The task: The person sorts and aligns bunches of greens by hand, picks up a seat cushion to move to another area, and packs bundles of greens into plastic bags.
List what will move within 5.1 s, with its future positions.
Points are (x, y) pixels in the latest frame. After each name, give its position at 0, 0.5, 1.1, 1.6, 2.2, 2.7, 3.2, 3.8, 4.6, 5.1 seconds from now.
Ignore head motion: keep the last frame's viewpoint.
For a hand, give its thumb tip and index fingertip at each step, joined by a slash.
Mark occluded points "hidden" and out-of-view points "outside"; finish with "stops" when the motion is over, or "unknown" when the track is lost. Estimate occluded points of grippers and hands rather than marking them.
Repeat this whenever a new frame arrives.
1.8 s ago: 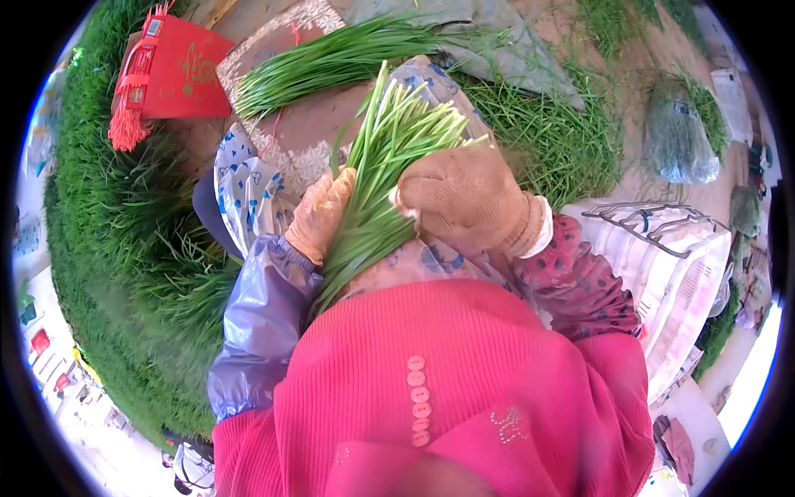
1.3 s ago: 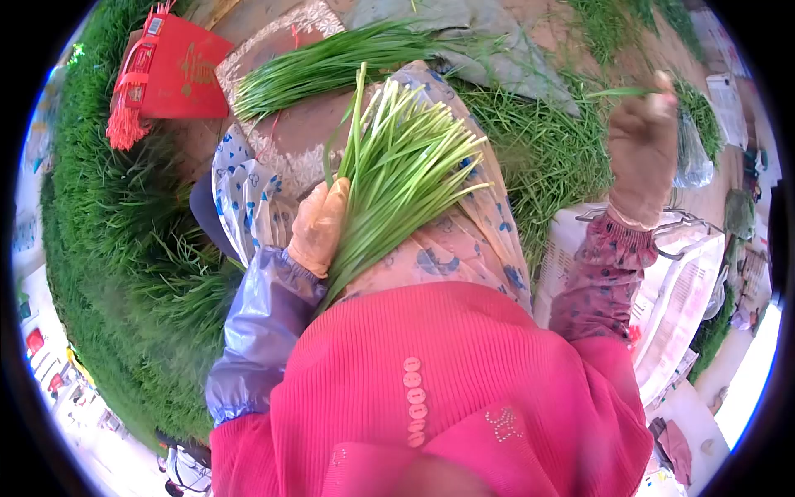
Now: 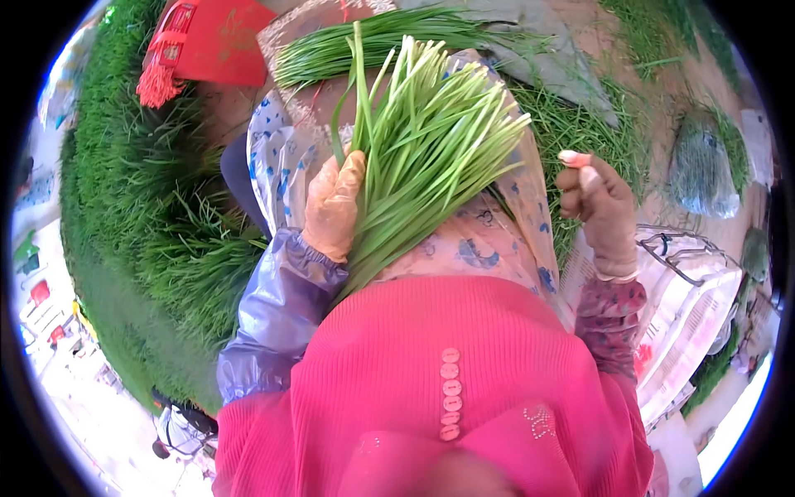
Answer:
thick bunch of chives with pale stems: (412, 155) (394, 159) (401, 152) (422, 151) (462, 190) (460, 186) (461, 188) (447, 200) (701, 90) outside
left hand: (356, 163)/(371, 149) (338, 162)/(346, 151) (333, 156)/(356, 157) (347, 183)/(356, 155) (394, 215)/(424, 159) (451, 232)/(436, 102) (480, 233)/(463, 143) (440, 145)/(422, 138) (282, 68)/(286, 48) (521, 104)/outside
right hand: (585, 168)/(569, 160) (468, 131)/(478, 100) (547, 198)/(535, 185) (518, 188)/(456, 79) (512, 157)/(485, 93) (520, 189)/(519, 113) (488, 181)/(497, 142) (502, 168)/(518, 159) unknown

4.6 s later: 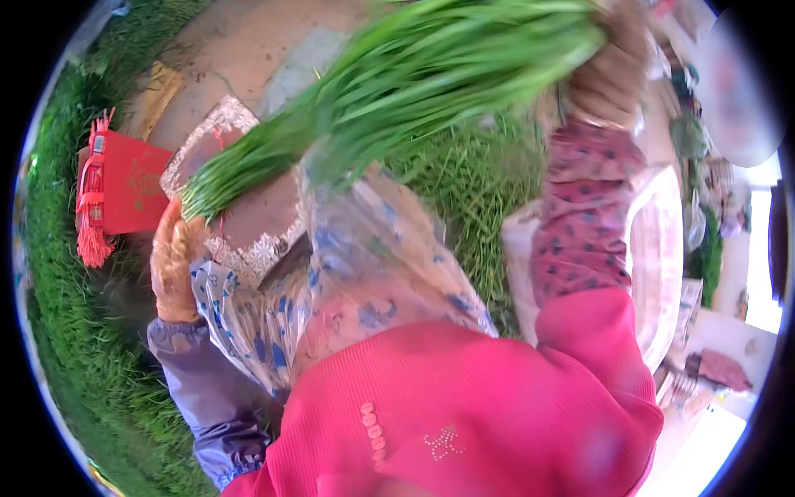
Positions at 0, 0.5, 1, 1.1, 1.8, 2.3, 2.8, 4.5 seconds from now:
thick bunch of chives with pale stems: (460, 68) (313, 82) (181, 158) (169, 173) (187, 181) (265, 134) (268, 142) (249, 165)
grey-green sheet: (304, 72) (304, 72) (304, 72) (304, 72) (304, 72) (304, 72) (356, 70) hidden
left hand: (177, 224)/(176, 202) (297, 206)/(180, 77) (202, 140)/(141, 108) (168, 154)/(143, 124) (190, 166)/(208, 164) (204, 169)/(192, 159) (223, 169)/(212, 160) (208, 185)/(205, 177)
right hand: outside (254, 7)/outside (63, 230)/(75, 61) (141, 183)/(116, 37) (198, 171)/(187, 161) (219, 189)/(202, 170) (369, 113)/(370, 104) (667, 112)/(665, 106)

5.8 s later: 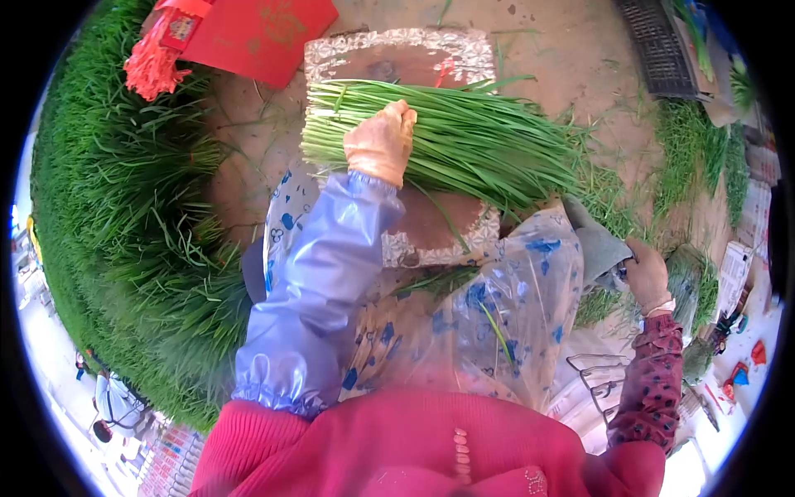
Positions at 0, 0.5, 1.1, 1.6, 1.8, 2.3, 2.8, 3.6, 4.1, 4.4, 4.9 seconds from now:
thick bunch of chives with pale stems: (441, 139) (430, 123) (429, 120) (441, 143) (447, 140) (442, 142) (555, 125) (527, 150) (549, 166) stops
brown box with white patterned border: (404, 149) (404, 149) (404, 149) (404, 149) (406, 138) (428, 158) (533, 127) (511, 150) (527, 158) stops
grey-green sheet: (596, 246) (576, 218) (521, 161) (509, 166) (543, 174) (453, 196) (567, 192) (564, 208) (619, 233) (621, 277) (583, 310)
left hand: (422, 115)/(401, 106) (332, 87)/(323, 91) (344, 110)/(337, 115) (265, 166)/(252, 160) (328, 185)/(325, 185) (336, 175)/(371, 179) (467, 149)/(474, 150) (456, 185)/(444, 174) (347, 234)/(323, 214) (294, 272)/(279, 261) (210, 68)/(211, 88)
right hand: (631, 259)/(630, 239) (615, 221)/(608, 206) (434, 161)/(449, 85) (417, 160)/(449, 103) (431, 155)/(459, 103) (439, 166)/(463, 102) (563, 155)/(578, 103) (532, 172)/(565, 132) (611, 237)/(633, 184) (651, 334)/(651, 310) (632, 359)/(633, 340)

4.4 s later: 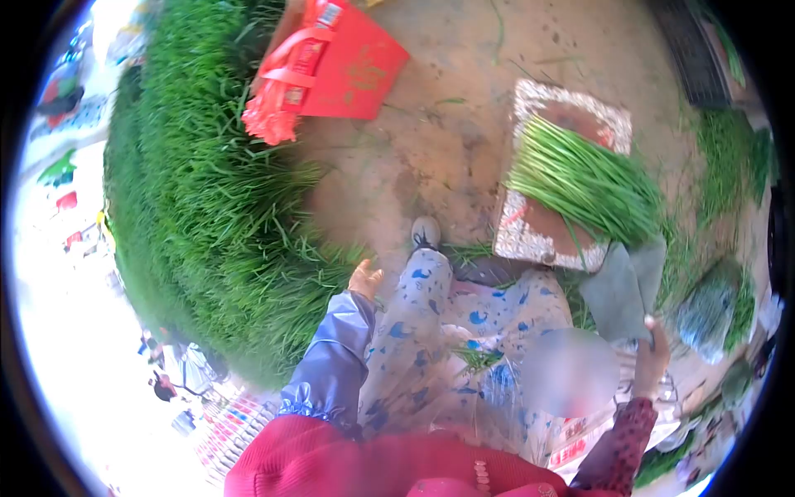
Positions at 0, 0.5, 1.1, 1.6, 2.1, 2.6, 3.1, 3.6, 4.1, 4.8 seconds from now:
grey-green sheet: (621, 288) (599, 312) (583, 307) (586, 306) (636, 346) (614, 410) (607, 476) (578, 483) outside (618, 440)
red gift bag with red ties: (333, 68) (333, 68) (327, 64) (377, 53) (398, 76) (417, 111) (417, 111) hidden hidden hidden
left hand: (383, 267)/(371, 258) (314, 126)/(314, 135) (314, 110)/(313, 95) (373, 114)/(366, 84) (381, 109)/(383, 110) (413, 178)/(421, 178) (583, 401)/(604, 382) (600, 454)/(624, 435) unknown
right hand: (646, 341)/(649, 320) (635, 362)/(639, 345) (611, 363)/(614, 348) (609, 366)/(614, 348) (650, 403)/(658, 390) (597, 447)/(609, 439) (609, 481)/(620, 474) outside (472, 485)/(491, 475) (446, 469)/(451, 462)

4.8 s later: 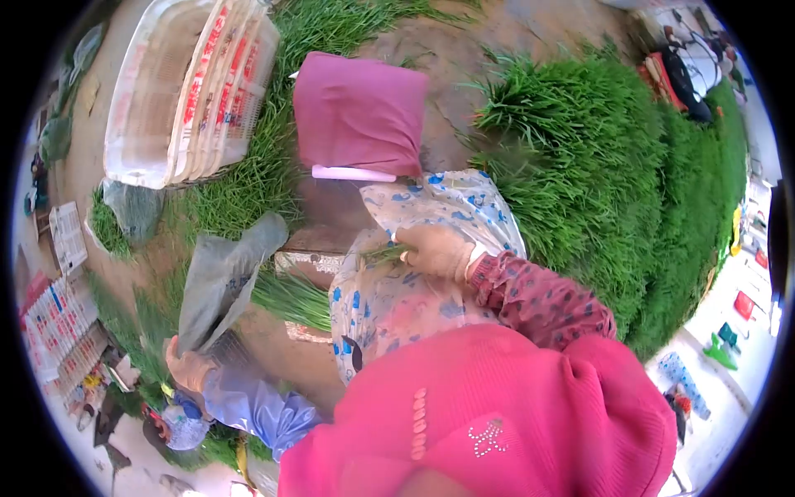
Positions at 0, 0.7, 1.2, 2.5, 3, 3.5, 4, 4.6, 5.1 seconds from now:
grey-green sheet: (224, 280) (309, 226) (307, 189) hidden (260, 237) (182, 259) outside outside (291, 27)
stool with pink seat cushion: (360, 118) (360, 118) (357, 113) (340, 116) (314, 97) stops
left hand: (185, 356)/(171, 337) (301, 203)/(295, 191) (301, 160)/(291, 159) (282, 209)/(281, 209) (219, 235)/(216, 239) (94, 236)/(95, 236) outside outside (295, 60)/(293, 65)
right hand: (409, 252)/(403, 243) (413, 173)/(422, 160) (413, 141)/(418, 146) (362, 158)/(366, 144) (397, 151)/(406, 137) (539, 170)/(541, 164) (553, 53)/(553, 51) (559, 38)/(557, 43) outside

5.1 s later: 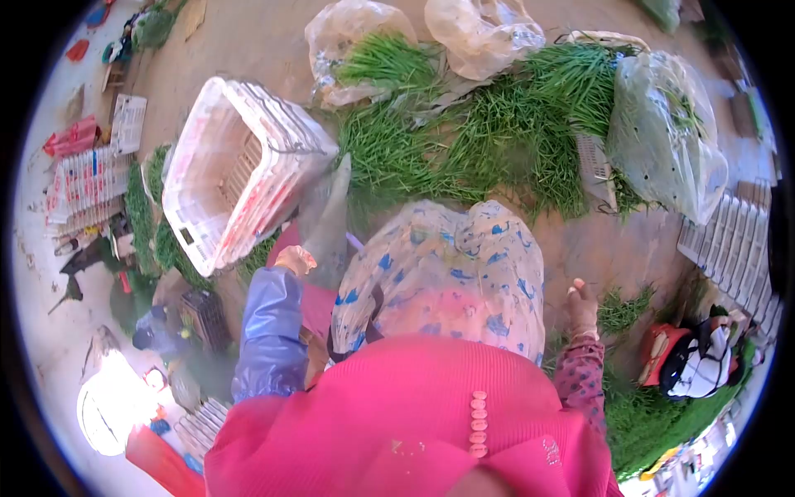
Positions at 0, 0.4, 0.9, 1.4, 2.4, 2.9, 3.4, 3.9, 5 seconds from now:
grey-green sheet: (323, 224) (323, 236) (321, 204) (328, 176) hidden hidden hidden hidden hidden
loose fanned bunch of chives: (391, 62) (391, 62) (391, 62) (391, 62) (365, 79) (367, 79) (403, 75) (395, 86) (450, 91)
left hand: (310, 269)/(310, 268) (318, 321)/(325, 315) (346, 247)/(349, 244) (347, 210)/(346, 212) (366, 92)/(345, 92) (366, 108)/(351, 95) (366, 99)/(358, 89) (394, 91)/(396, 92) (434, 117)/(436, 114)
right hand: (570, 288)/(572, 281) (552, 256)/(551, 251) (520, 165)/(529, 153) (446, 86)/(454, 79) (380, 83)/(392, 65) (387, 84)/(392, 76) (408, 81)/(410, 85) (396, 105)/(401, 103) (428, 88)/(434, 92)

